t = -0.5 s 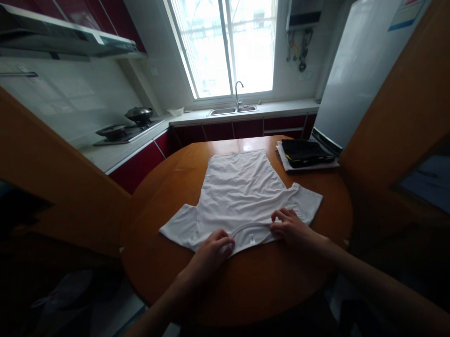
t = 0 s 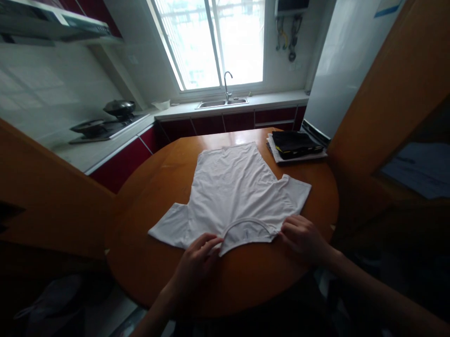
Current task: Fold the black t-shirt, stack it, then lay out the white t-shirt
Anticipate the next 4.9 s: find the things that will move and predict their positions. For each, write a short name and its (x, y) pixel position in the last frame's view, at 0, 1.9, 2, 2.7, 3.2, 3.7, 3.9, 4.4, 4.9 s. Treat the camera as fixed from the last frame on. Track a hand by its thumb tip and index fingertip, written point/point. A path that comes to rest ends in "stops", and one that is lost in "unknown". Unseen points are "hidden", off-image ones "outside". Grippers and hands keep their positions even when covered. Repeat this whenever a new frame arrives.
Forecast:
white t-shirt: (232, 192) (235, 205) (236, 206) (235, 204) (235, 196) (236, 198) stops
left hand: (216, 248)/(224, 241) (195, 153)/(193, 151) (192, 153)/(189, 151) (213, 155)/(209, 151) (215, 188)/(212, 179) (182, 194)/(178, 187) (158, 224)/(149, 224) (169, 211)/(164, 211) (202, 212)/(202, 202)
right hand: (279, 235)/(282, 238) (246, 151)/(250, 148) (246, 150)/(250, 147) (242, 147)/(245, 142) (251, 179)/(252, 170) (279, 175)/(279, 170) (304, 190)/(310, 187) (291, 185)/(292, 185) (275, 195)/(271, 186)

